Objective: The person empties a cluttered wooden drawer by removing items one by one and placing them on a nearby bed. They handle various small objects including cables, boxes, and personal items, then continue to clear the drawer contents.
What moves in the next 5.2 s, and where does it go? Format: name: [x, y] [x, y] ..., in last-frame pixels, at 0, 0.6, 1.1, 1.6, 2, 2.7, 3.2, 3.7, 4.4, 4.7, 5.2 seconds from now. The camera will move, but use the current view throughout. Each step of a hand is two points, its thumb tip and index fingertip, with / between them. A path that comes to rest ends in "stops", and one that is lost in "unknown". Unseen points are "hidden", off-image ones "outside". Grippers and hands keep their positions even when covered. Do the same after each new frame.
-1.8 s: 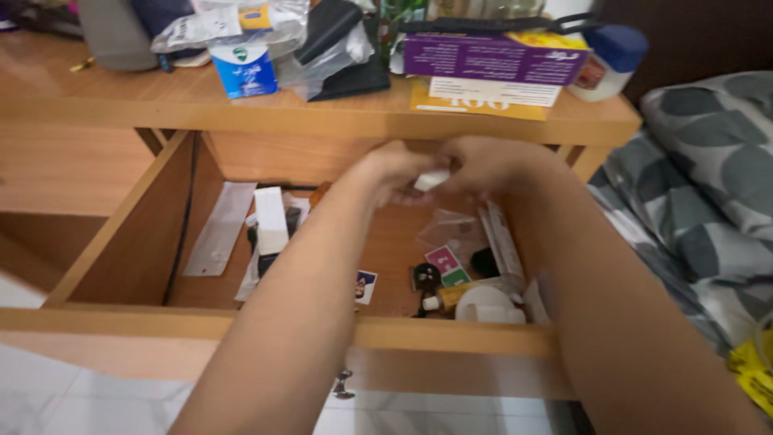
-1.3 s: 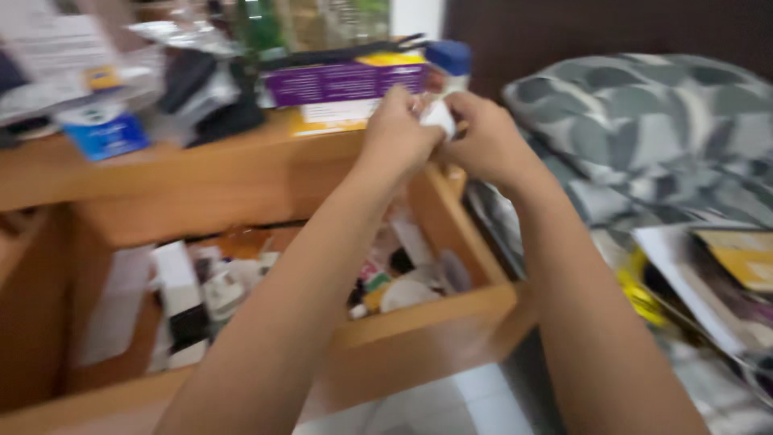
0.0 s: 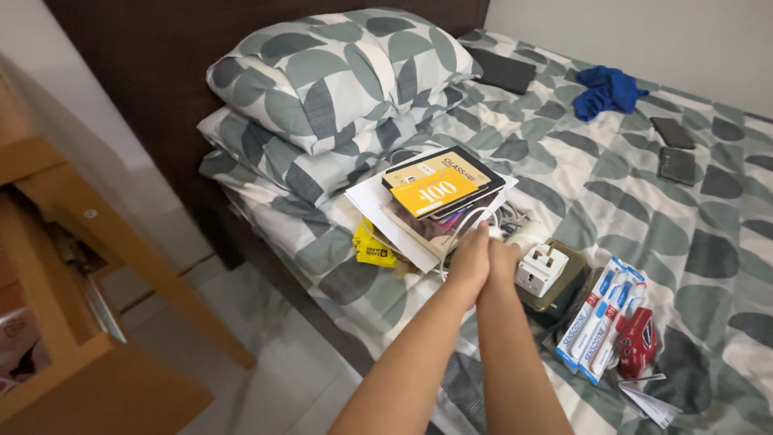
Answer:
orange and white plug adapter: outside outside outside outside outside outside outside outside outside [236, 127] [480, 208]
left hand: [480, 223]/[491, 229] [449, 201]/[463, 203] [176, 108]/[203, 122] outside [21, 310]/[37, 311] outside outside outside [1, 141]/[10, 132] [255, 152]/[249, 138] [469, 228]/[466, 220]
right hand: [488, 228]/[497, 234] [466, 195]/[472, 183] [121, 124]/[105, 106] outside [38, 350]/[38, 333] outside outside outside [1, 139]/outside [271, 131]/[270, 123] [489, 214]/[487, 205]

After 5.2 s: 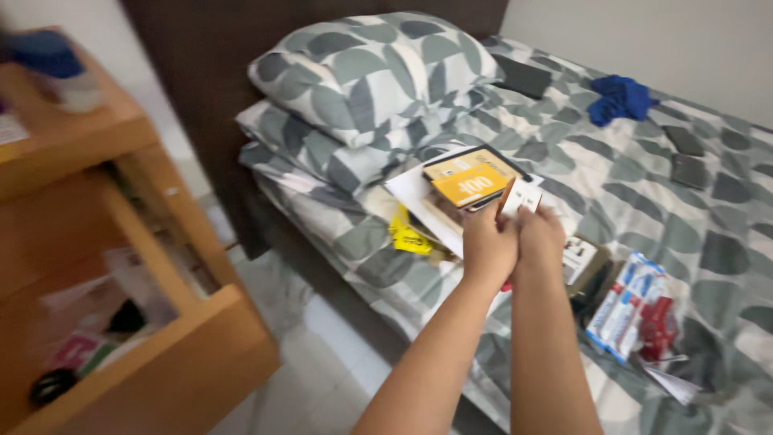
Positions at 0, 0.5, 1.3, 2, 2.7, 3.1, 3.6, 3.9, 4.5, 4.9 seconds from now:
orange and white plug adapter: [519, 199] [536, 227] [528, 232] hidden hidden hidden hidden hidden hidden hidden
left hand: [510, 218]/[505, 211] [520, 245]/[518, 231] [509, 247]/[501, 231] [491, 221]/[494, 215] outside outside outside outside outside outside
right hand: [522, 208]/[519, 199] [538, 236]/[537, 234] [507, 232]/[538, 228] [488, 206]/[514, 193] outside outside outside outside outside outside

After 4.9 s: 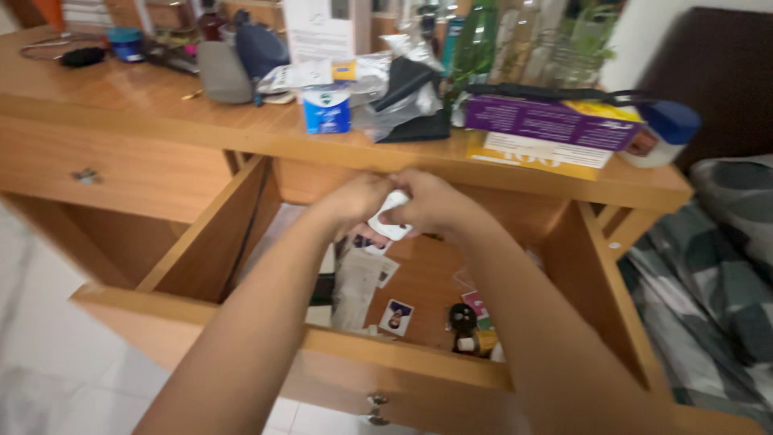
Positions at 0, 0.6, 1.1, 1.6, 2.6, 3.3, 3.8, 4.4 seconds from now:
rounded white travel adapter: [390, 215] outside outside outside outside hidden hidden hidden
white strap with black buckle and packet: [322, 284] [322, 284] [322, 284] [322, 284] [322, 284] [322, 284] [322, 284] [334, 264]
left hand: [394, 177]/[404, 194] outside outside outside outside [554, 210]/[540, 210] [344, 222]/[350, 211] [354, 281]/[346, 272]
right hand: [383, 217]/[382, 190] outside outside outside outside [523, 225]/[525, 197] [348, 238]/[361, 234] [352, 264]/[355, 252]

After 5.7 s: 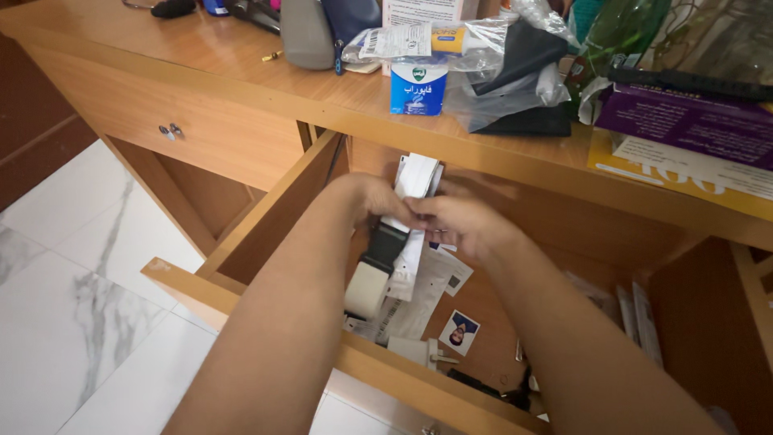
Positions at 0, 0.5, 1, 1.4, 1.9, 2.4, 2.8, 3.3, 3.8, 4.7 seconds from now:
white strap with black buckle and packet: [391, 238] [411, 238] [451, 240] [534, 276] outside outside outside outside outside hidden
left hand: [423, 229]/[421, 219] [459, 222]/[448, 229] [493, 227]/[491, 225] [556, 237]/[554, 236] [746, 278]/[759, 258] outside outside outside outside outside
right hand: [411, 201]/[410, 192] [434, 195]/[433, 202] [517, 189]/[496, 198] [595, 237]/[585, 219] outside/[757, 253] outside outside outside outside outside

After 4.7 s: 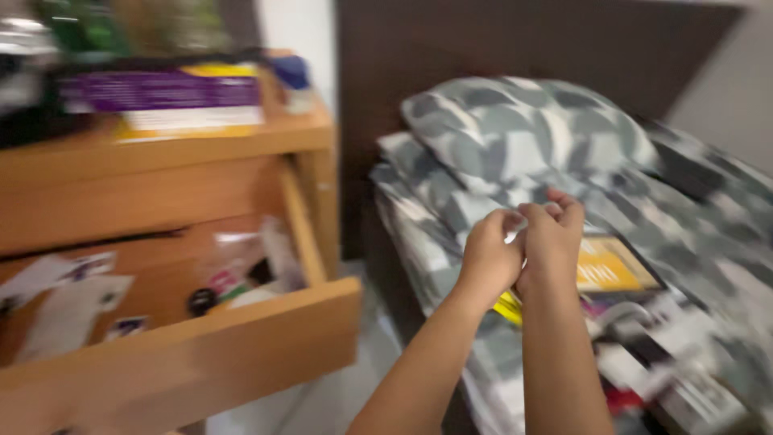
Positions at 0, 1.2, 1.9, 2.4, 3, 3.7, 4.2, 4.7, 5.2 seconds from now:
long flat white packet: hidden outside outside [1, 306] [8, 307] [18, 309] [22, 312] [31, 314] [9, 314]
white SIM card holder: [34, 280] [34, 280] [34, 280] [44, 289] outside [25, 264] [31, 267] [44, 265] [24, 265]
pair of passport photos: [91, 266] [91, 266] [91, 266] [91, 266] [91, 266] [91, 266] [97, 273] [120, 271] [94, 256]
black cable ties: [103, 242] [103, 242] [103, 242] [103, 242] [103, 242] [103, 242] [103, 242] [103, 242] [64, 259]
left hand: [527, 230]/[516, 217] outside [24, 300]/[14, 285] [34, 305]/[30, 293] [39, 278]/[33, 265] [55, 269]/[47, 254] [63, 267]/[52, 252] [68, 267]/[57, 252] [47, 268]/[36, 236]
right hand: [524, 205]/[549, 190] [14, 290]/[7, 289] [83, 304]/[39, 280] [82, 286]/[83, 268] [31, 254]/[29, 252] [111, 247]/[111, 239] [113, 278]/[110, 258] [144, 283]/[145, 261] [117, 268]/[115, 259]

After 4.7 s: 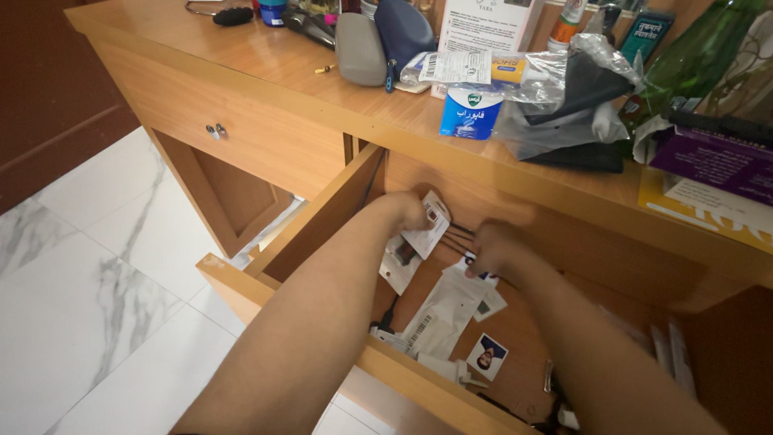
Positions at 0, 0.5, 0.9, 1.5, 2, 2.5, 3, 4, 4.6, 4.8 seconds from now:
long flat white packet: [403, 255] [402, 254] [401, 252] [404, 252] [407, 253] [406, 250] [399, 240] [437, 246] [423, 250] [420, 247]
white SIM card holder: [429, 224] [427, 223] [425, 222] [428, 220] [430, 221] [427, 217] [413, 206] hidden [440, 217] [442, 212]
pair of passport photos: [478, 268] [470, 245] [471, 274] [466, 279] [467, 278] [462, 244] [491, 206] [434, 223] [433, 236] [437, 235]
white card with QR code: [487, 301] [487, 301] [487, 301] [487, 301] [487, 301] [482, 282] [478, 233] [434, 240] [430, 245] [433, 247]
black cable ties: [457, 244] [461, 242] [481, 302] [484, 306] [484, 306] [482, 271] [440, 318] stops
left hand: [433, 229]/[428, 210] [430, 227]/[432, 195] [430, 227]/[424, 214] [431, 225]/[432, 196] [434, 226]/[430, 206] [430, 222]/[431, 197] [416, 203]/[415, 192] [451, 181]/[454, 203] [453, 206]/[450, 207] [453, 212]/[449, 209]
right hand: [472, 278]/[480, 257] [462, 252]/[462, 242] [455, 288]/[462, 276] [463, 290]/[479, 263] [463, 295]/[482, 276] [457, 259]/[457, 245] [478, 199]/[478, 196] [444, 199]/[427, 203] [488, 357]/[456, 335] [485, 349]/[461, 326]

